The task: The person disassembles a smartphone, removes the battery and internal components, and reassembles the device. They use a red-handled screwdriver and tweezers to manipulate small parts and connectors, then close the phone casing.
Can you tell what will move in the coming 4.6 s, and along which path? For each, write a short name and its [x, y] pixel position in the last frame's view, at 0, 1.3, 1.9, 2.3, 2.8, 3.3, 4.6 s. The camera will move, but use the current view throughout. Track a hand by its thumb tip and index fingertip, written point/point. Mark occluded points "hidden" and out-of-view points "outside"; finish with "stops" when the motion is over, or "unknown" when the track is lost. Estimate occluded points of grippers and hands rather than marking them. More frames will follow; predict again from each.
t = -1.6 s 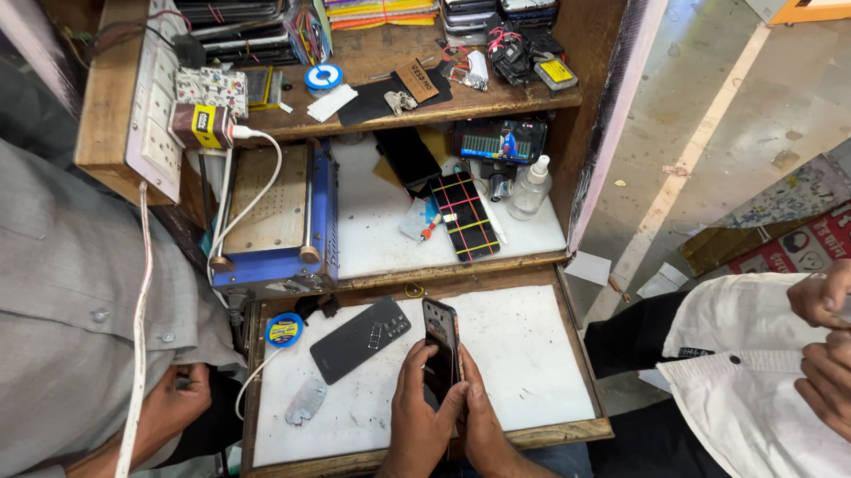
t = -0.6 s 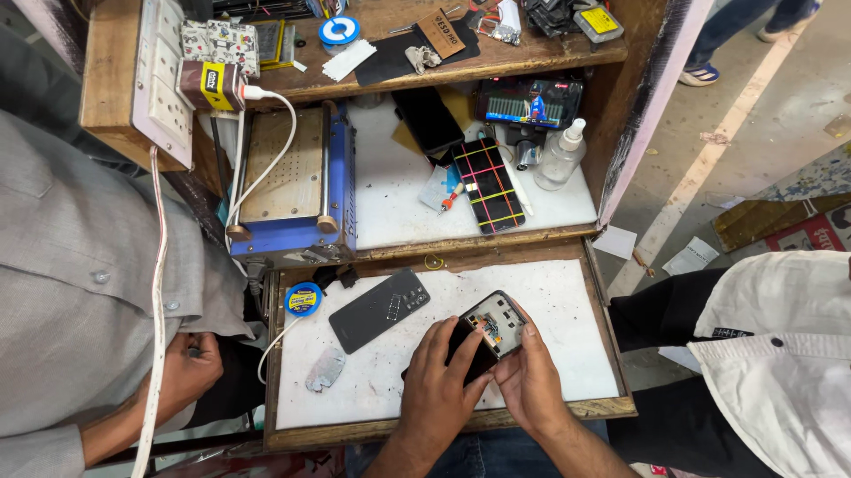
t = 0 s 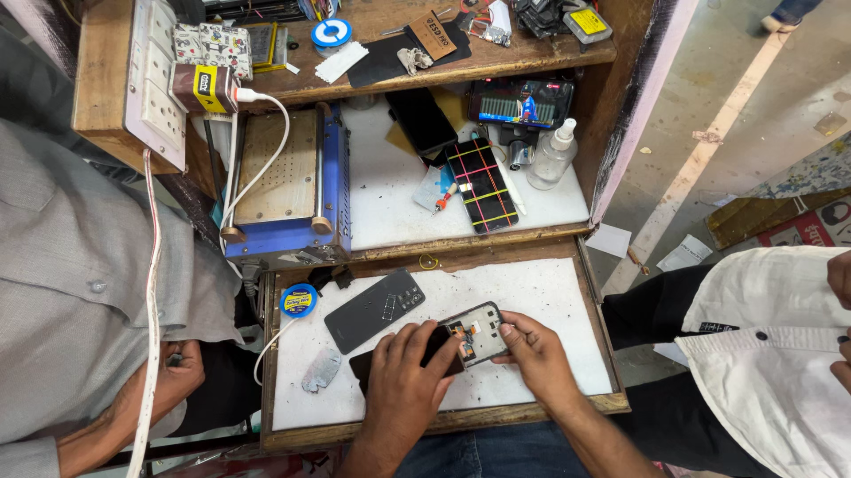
phone screen with yellow backing: [399, 361] [376, 361] stops
metal tweezers: [410, 27] hidden hidden hidden hidden hidden [514, 313]
brown printed cardboard piece: [432, 36] [432, 36] [432, 36] [454, 32] [462, 25] [472, 16] [472, 16]
left hand: [452, 381]/[456, 334] [430, 376]/[432, 354] [413, 101]/[404, 78] [469, 25]/outside unknown
right hand: [502, 329]/[493, 314] [520, 360]/[503, 350] [520, 352]/[503, 340] [522, 349]/[508, 340] [521, 349]/[508, 339] [525, 348]/[511, 337] [541, 317]/[531, 319]

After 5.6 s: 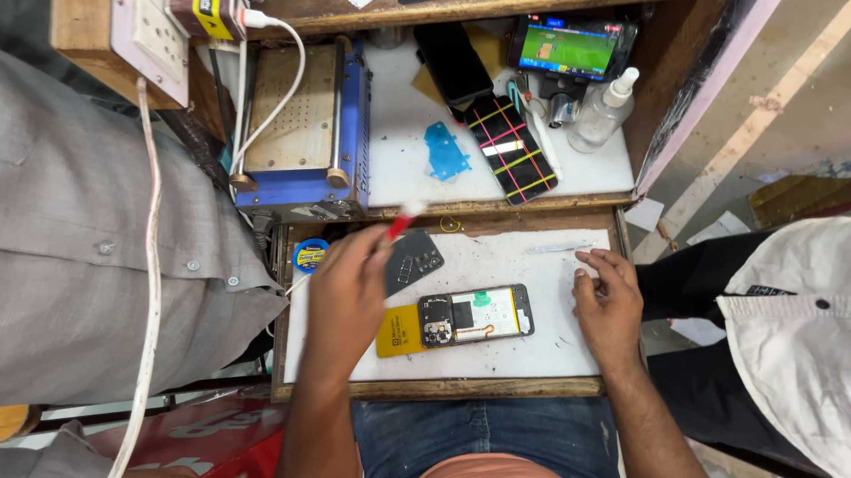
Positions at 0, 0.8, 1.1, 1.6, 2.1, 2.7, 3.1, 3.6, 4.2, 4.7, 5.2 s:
red-handled screwdriver: [400, 223] [330, 234] [337, 234] [431, 286] [454, 290] [461, 297] [468, 298] [417, 275] [498, 275] stops
left hand: [380, 253]/[380, 230] [352, 245]/[302, 217] [358, 246]/[311, 216] [451, 298]/[399, 260] [474, 305]/[430, 265] [479, 310]/[443, 271] [488, 312]/[458, 281] [436, 284]/[397, 258] [511, 284]/[498, 254] [516, 287]/[503, 255] [518, 287]/[506, 258]
right hand: [578, 273]/[577, 256] [517, 312]/[513, 288] [519, 310]/[515, 290] [489, 319]/[492, 297] [493, 317]/[497, 307] [489, 320]/[496, 311] [491, 317]/[499, 310] [532, 295]/[524, 276] [540, 303]/[538, 266] stops

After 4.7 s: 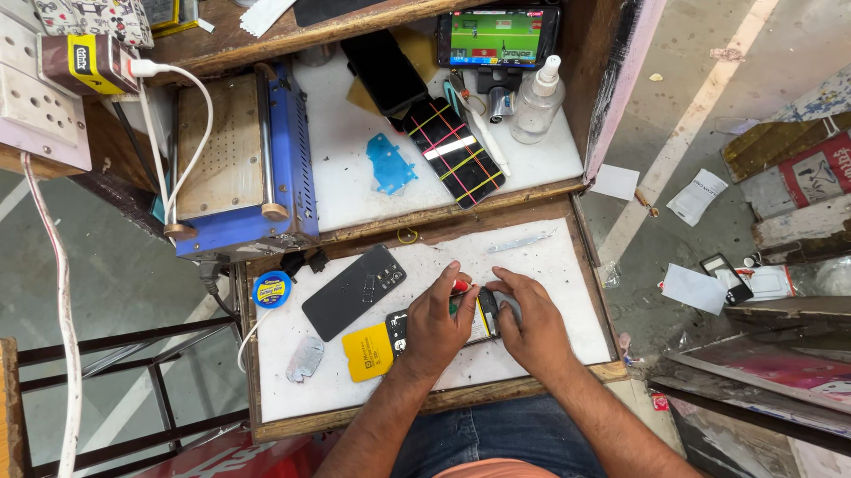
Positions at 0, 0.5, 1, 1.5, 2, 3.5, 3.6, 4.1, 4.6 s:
red-handled screwdriver: [461, 285] [461, 286] [447, 278] [443, 273] [447, 279] hidden hidden [456, 288] [449, 283]
left hand: [478, 292]/[455, 265] [479, 293]/[458, 269] [464, 285]/[430, 252] [457, 280]/[425, 244] [460, 285]/[432, 252] [482, 303]/[494, 276] [484, 302]/[489, 275] [469, 293]/[454, 266] [460, 289]/[444, 259]
right hand: [506, 307]/[498, 269] [504, 308]/[496, 269] [499, 309]/[494, 272] [495, 309]/[490, 275] [495, 310]/[490, 276] [492, 311]/[494, 283] [493, 311]/[494, 282] [488, 311]/[482, 290] [489, 312]/[482, 288]

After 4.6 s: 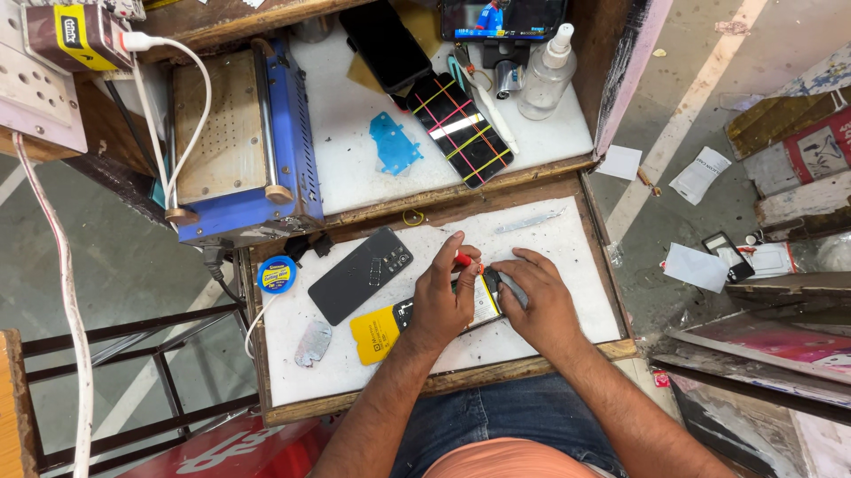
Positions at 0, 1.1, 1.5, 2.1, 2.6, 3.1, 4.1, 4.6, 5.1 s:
red-handled screwdriver: [465, 260] hidden hidden hidden hidden hidden [459, 281] [398, 296] [315, 319]
metal tweezers: [529, 223] [529, 223] [529, 223] [529, 223] [546, 212] [532, 207] [540, 212] stops
left hand: [476, 266]/[460, 236] [494, 274]/[509, 248] [494, 266]/[503, 240] [492, 271]/[507, 247] [494, 267]/[500, 239] [492, 268]/[504, 244] [466, 282]/[454, 257] [409, 298]/[383, 273] [330, 318]/[287, 298]
right hand: [504, 289]/[498, 266] [503, 289]/[504, 257] [504, 291]/[508, 238] [549, 233]/[542, 212] [563, 229]/[561, 215] [546, 233]/[548, 226] [497, 257]/[508, 256] [491, 227]/[502, 223] [375, 280]/[364, 275]

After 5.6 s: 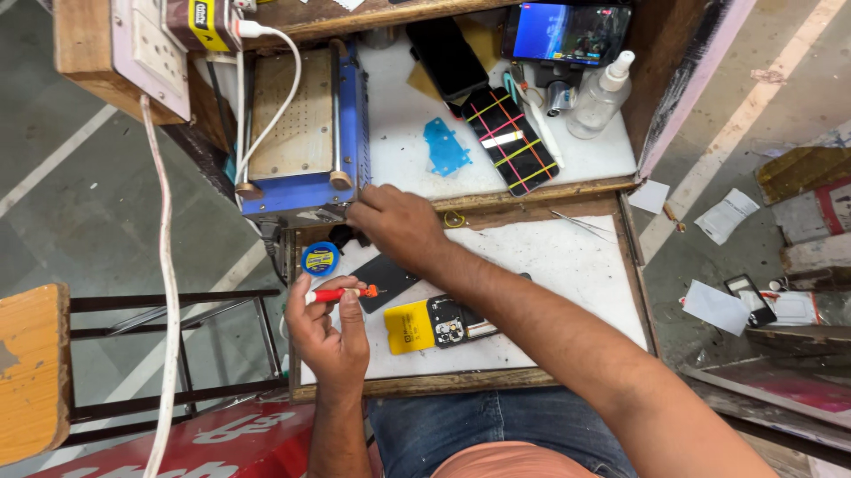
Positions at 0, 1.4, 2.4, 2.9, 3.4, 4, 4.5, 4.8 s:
red-handled screwdriver: [340, 293] [513, 261] hidden hidden [524, 263] [472, 258] [334, 294] [325, 301]
left hand: [352, 295]/[308, 275] [524, 270]/[513, 242] [537, 273]/[539, 238] [539, 272]/[540, 240] [533, 273]/[534, 241] [488, 262]/[464, 231] [349, 295]/[313, 259] [337, 304]/[300, 269]
right hand: [356, 224]/[358, 216] [551, 289]/[542, 273] [547, 293]/[547, 274] [544, 292]/[541, 275] [536, 292]/[537, 276] [532, 287]/[532, 278] [534, 283]/[528, 270] [509, 274]/[511, 261]

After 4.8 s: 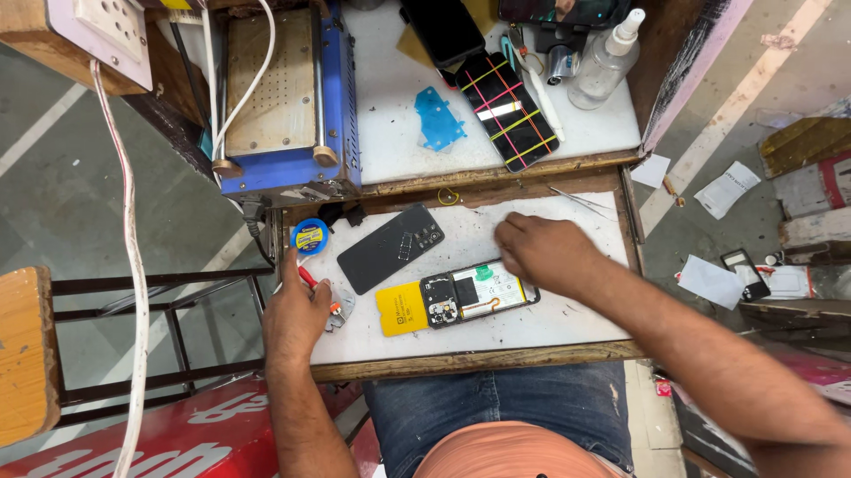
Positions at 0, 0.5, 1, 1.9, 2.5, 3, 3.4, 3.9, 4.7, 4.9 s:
opened smartphone body: [479, 291] [479, 291] [481, 286] [465, 273] [462, 272] [507, 263] [528, 271] [544, 265] [517, 260] [507, 256]
phone screen with yellow backing: [402, 308] [402, 308] [402, 308] [454, 296] [452, 302] [474, 313] [486, 303] [415, 316] [410, 305] [409, 305]
left hand: [325, 285]/[286, 250] [416, 292]/[400, 263] [469, 321]/[468, 272] [434, 281]/[433, 260] [413, 282]/[422, 265] [492, 271]/[491, 237] [502, 266]/[508, 256] [498, 270]/[510, 249] [479, 258]/[491, 242] [481, 253]/[491, 240]
right hand: [503, 254]/[505, 241] [412, 245]/[401, 234] [519, 308]/[499, 276] [507, 277]/[495, 261] [505, 283]/[497, 266] [502, 277]/[495, 252] [525, 280]/[525, 260] [565, 280]/[570, 257] [545, 268]/[543, 250] [532, 261]/[522, 242]

